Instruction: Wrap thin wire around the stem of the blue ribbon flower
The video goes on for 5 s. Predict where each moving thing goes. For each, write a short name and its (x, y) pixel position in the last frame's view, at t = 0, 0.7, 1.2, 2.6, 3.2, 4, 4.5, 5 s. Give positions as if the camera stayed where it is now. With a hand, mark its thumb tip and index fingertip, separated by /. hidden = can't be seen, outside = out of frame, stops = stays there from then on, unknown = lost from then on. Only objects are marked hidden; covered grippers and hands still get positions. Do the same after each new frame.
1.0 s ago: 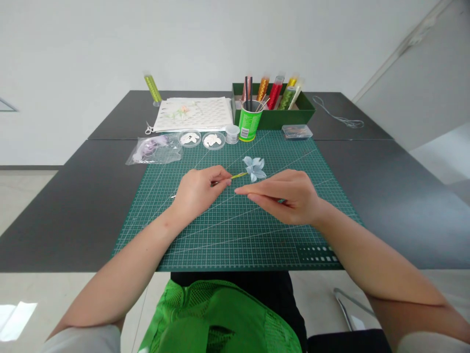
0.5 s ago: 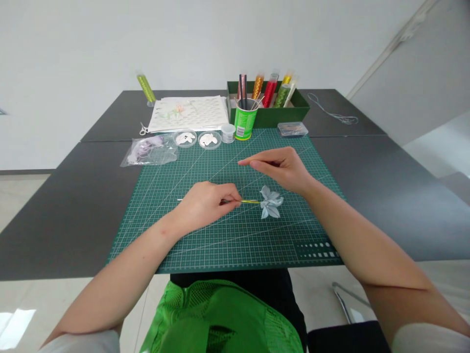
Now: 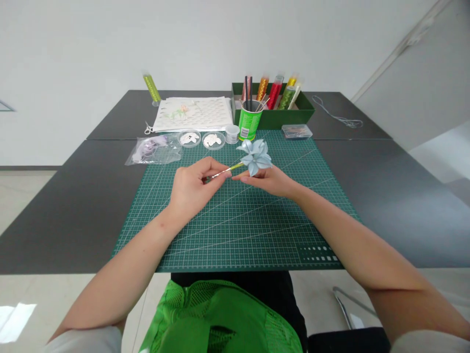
thin yellow-green wire: (233, 177) (239, 192) (241, 173) (345, 155) (322, 124) (347, 133) (337, 137) (290, 139)
left hand: (227, 173)/(227, 174) (225, 180)/(225, 182) (236, 199)/(234, 202) (189, 140)/(191, 133) (181, 136)/(182, 129) (162, 127)/(164, 119) (173, 131)/(173, 123) (204, 148)/(208, 143)
right hand: (239, 181)/(233, 183) (255, 195)/(241, 199) (258, 160)/(243, 176) (332, 136)/(341, 164) (318, 96)/(313, 120) (355, 118)/(346, 146) (328, 106)/(332, 129) (285, 153)/(270, 128)

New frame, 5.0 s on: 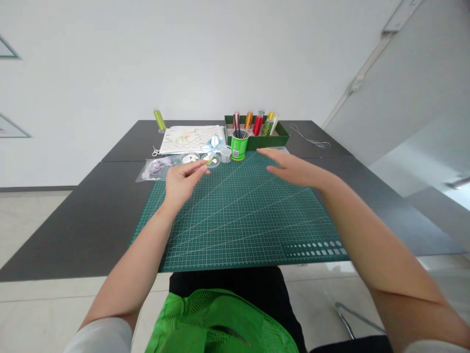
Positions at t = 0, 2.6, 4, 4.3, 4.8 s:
thin yellow-green wire: (269, 159) (299, 132) (234, 194) (236, 184) (232, 189)
left hand: (205, 167)/(208, 162) (209, 165)/(210, 161) (226, 189)/(225, 191) (227, 209)/(228, 213) (229, 215)/(229, 219)
right hand: (266, 169)/(254, 151) (314, 108)/(315, 134) (240, 196)/(233, 200) (243, 187)/(235, 184) (237, 189)/(230, 187)

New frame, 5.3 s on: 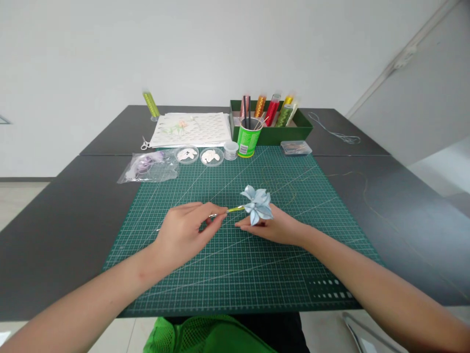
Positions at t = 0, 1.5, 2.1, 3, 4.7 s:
thin yellow-green wire: hidden (241, 207) (238, 228) (229, 213) (238, 209)
left hand: (224, 214)/(225, 215) (238, 241)/(237, 242) (230, 229)/(238, 223) (229, 210)/(232, 207) (231, 223)/(235, 223)

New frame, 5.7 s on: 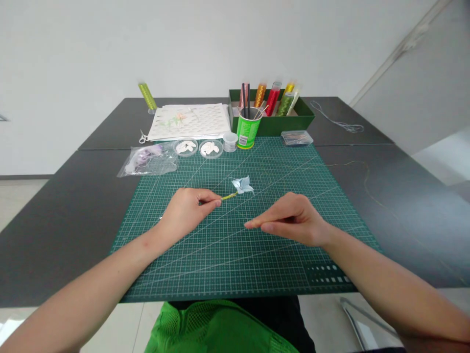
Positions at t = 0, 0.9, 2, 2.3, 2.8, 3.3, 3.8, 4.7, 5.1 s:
thin yellow-green wire: (245, 226) (242, 191) (280, 172) (236, 193) (238, 198) (240, 196) (237, 201) (241, 209) (242, 217)
left hand: (220, 201)/(222, 203) (234, 231)/(238, 233) (216, 186)/(218, 181) (230, 198)/(233, 191) (237, 203)/(237, 201) (235, 214)/(233, 206) (229, 211)/(232, 209) (237, 216)/(239, 212) (243, 222)/(241, 225)
right hand: (258, 231)/(243, 229) (250, 195)/(239, 190) (279, 162)/(280, 153) (238, 198)/(227, 178) (235, 197)/(238, 204) (238, 194)/(244, 203) (234, 199)/(244, 208) (242, 202)/(247, 211) (239, 212)/(247, 218)

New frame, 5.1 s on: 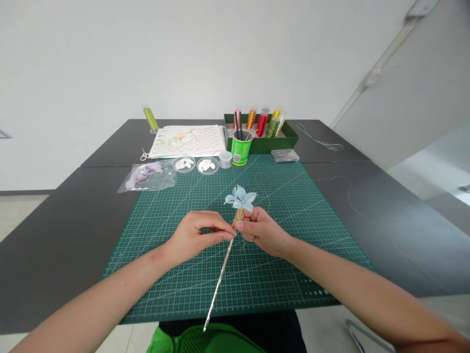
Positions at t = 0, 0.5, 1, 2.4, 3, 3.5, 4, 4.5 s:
thin yellow-green wire: (236, 229) (235, 223) (232, 221) (231, 225) (232, 219) stops
left hand: (236, 234)/(235, 237) (240, 233)/(236, 227) (230, 222)/(227, 246) (231, 223)/(234, 242) (230, 229)/(234, 213) (232, 223)/(228, 222) (231, 226)/(227, 220) (229, 225)/(224, 227)
right hand: (233, 224)/(241, 231) (234, 215)/(241, 224) (231, 219)/(238, 229) (230, 226)/(239, 236) (231, 219)/(239, 229) (231, 221)/(242, 231) (234, 218)/(243, 227) (234, 218)/(249, 229)

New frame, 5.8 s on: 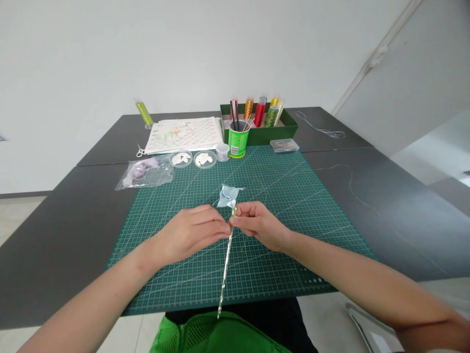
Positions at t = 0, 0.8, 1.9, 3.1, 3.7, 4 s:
thin yellow-green wire: (231, 227) (233, 228) (234, 219) (230, 214) (237, 224) (241, 210)
left hand: (226, 235)/(231, 235) (235, 235)/(230, 237) (234, 220)/(240, 235) (227, 221)/(231, 225) (218, 214)/(220, 211) (228, 237)/(230, 234)
right hand: (228, 219)/(239, 226) (232, 218)/(242, 225) (233, 214)/(242, 222) (229, 211)/(246, 221) (243, 225)/(235, 231) (250, 212)/(240, 211)

